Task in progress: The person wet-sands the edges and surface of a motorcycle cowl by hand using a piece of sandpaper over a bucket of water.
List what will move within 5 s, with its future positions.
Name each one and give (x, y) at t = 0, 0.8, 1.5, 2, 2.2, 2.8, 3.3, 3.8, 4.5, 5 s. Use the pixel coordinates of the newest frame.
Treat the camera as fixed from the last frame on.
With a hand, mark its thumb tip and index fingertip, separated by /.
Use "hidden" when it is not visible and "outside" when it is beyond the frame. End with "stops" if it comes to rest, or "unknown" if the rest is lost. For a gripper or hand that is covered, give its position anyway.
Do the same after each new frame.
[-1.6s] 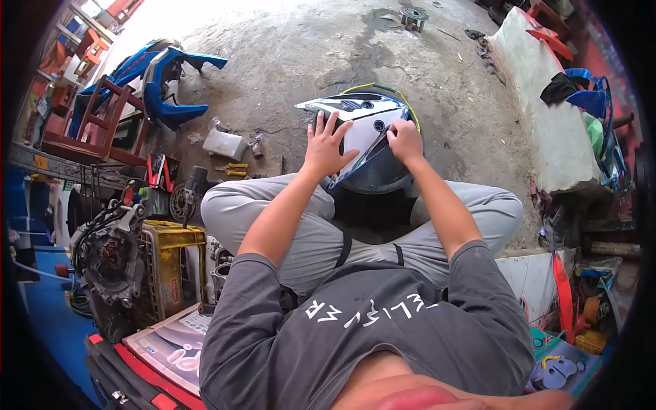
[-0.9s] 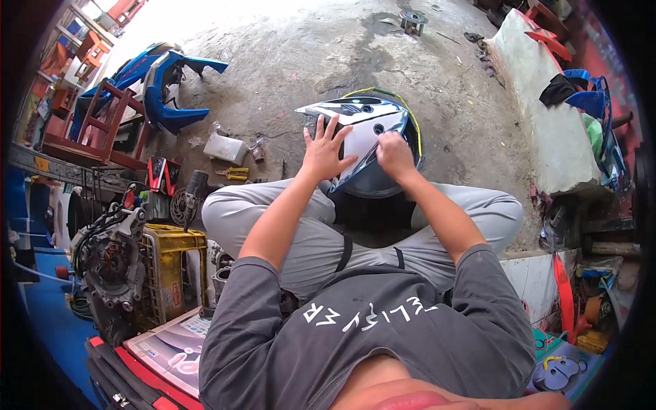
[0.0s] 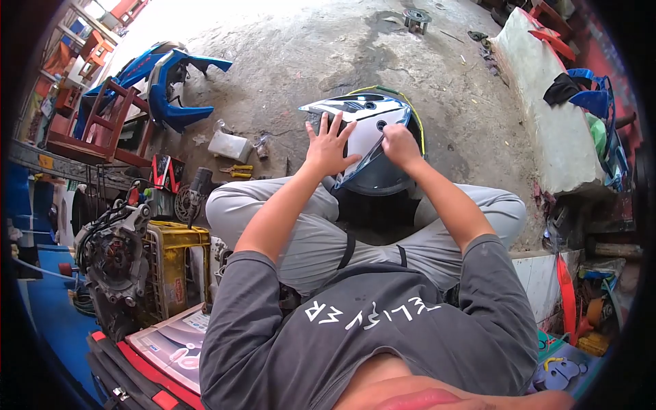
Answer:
small piece of sandpaper: (384, 135) (387, 148) (386, 146) (383, 149) (394, 137) (395, 136) (393, 139) (392, 139) (379, 158) (380, 154)
left hand: (358, 158)/(354, 122) (358, 168)/(362, 133) unknown
right hand: (386, 139)/(386, 136) (386, 150)/(389, 147) (386, 150)/(387, 147) (384, 155)/(384, 154) (393, 138)/(395, 136) (395, 137)/(396, 135) (392, 140)/(394, 140) (393, 140)/(394, 141) (379, 161)/(381, 161) (383, 157)/(383, 160)

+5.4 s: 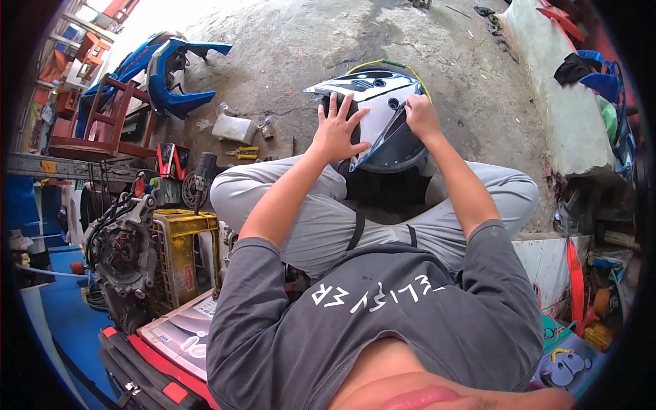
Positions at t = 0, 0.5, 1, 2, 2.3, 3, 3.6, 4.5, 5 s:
small piece of sandpaper: (408, 106) (407, 107) (408, 107) (401, 113) (410, 107) (407, 108) (392, 129) (403, 112) (402, 110)
right hand: (407, 107)/(407, 107) (405, 107)/(408, 107) (406, 108)/(405, 103) (400, 113)/(399, 107) (406, 110)/(407, 103) (404, 112)/(406, 104) (391, 130)/(393, 121) (400, 112)/(403, 107) (403, 111)/(402, 107)

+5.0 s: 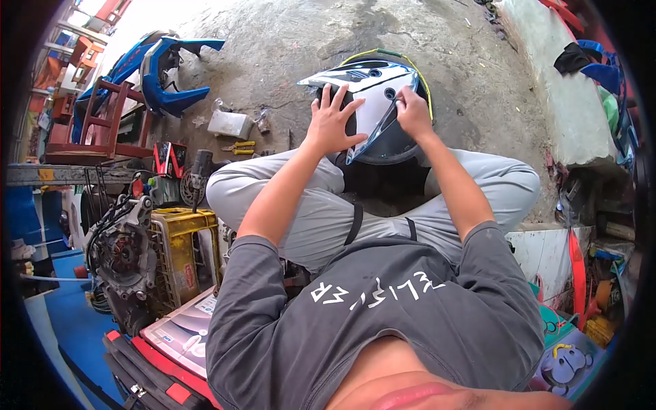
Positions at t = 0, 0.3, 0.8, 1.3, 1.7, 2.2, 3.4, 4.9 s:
small piece of sandpaper: (399, 100) (391, 116) (407, 98) (405, 98) (387, 121) (384, 125) (417, 94) (406, 93)
right hand: (400, 101)/(398, 96) (391, 117)/(391, 112) (406, 99)/(406, 94) (409, 101)/(405, 94) (392, 126)/(387, 120) (392, 126)/(387, 119) (416, 92)/(415, 88) (404, 96)/(404, 88)

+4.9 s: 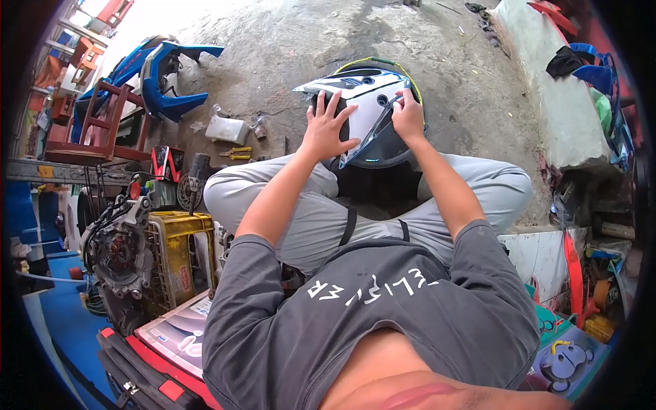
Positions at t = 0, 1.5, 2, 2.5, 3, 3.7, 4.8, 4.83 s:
small piece of sandpaper: (399, 99) (394, 112) (393, 108) (401, 104) (397, 105) (388, 118) (376, 128) (378, 126)
right hand: (396, 102)/(396, 94) (391, 112)/(391, 107) (393, 109)/(391, 102) (397, 103)/(398, 100) (395, 104)/(394, 101) (386, 118)/(387, 104) (382, 133)/(372, 108) (384, 129)/(376, 103)

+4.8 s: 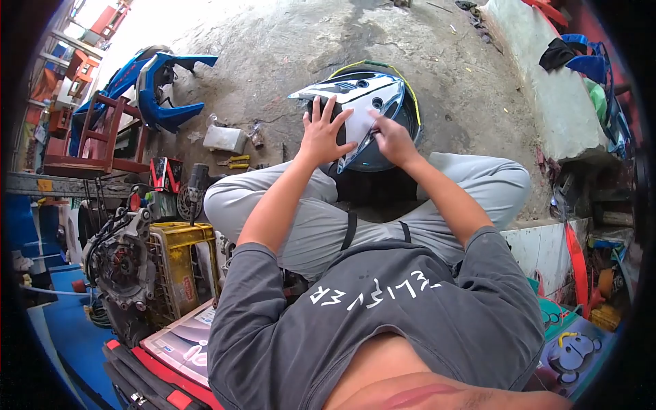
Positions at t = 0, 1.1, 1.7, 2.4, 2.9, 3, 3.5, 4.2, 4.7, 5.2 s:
small piece of sandpaper: (374, 129) (386, 104) (379, 106) (367, 135) (372, 128) (378, 122) (384, 116) (375, 122) (367, 123) (367, 124)
right hand: (380, 131)/(372, 106) (389, 109)/(381, 98) (385, 109)/(379, 105) (377, 135)/(370, 134) (379, 133)/(372, 128) (385, 126)/(379, 122) (392, 124)/(384, 117) (382, 127)/(376, 123) (374, 127)/(367, 124) (374, 127)/(368, 125)

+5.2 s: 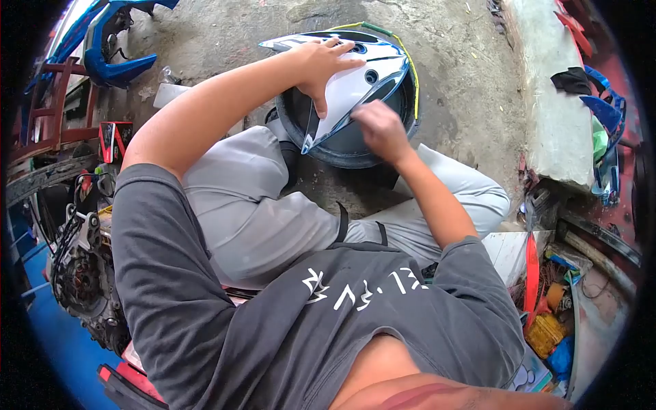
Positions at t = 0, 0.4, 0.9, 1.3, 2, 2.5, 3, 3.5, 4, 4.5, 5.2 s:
small piece of sandpaper: (356, 115) (364, 109) (377, 98) (394, 82) (397, 85) (383, 88) (381, 91) (373, 95) (376, 94) (385, 90) (361, 110)
right hand: (364, 120)/(356, 116) (367, 113)/(363, 109) (374, 100)/(376, 97) (391, 81)/(394, 77) (394, 85)/(397, 78) (381, 90)/(383, 82) (378, 92)/(381, 84) (374, 96)/(373, 90) (375, 94)/(376, 90) (381, 89)/(382, 86) (359, 112)/(360, 108)

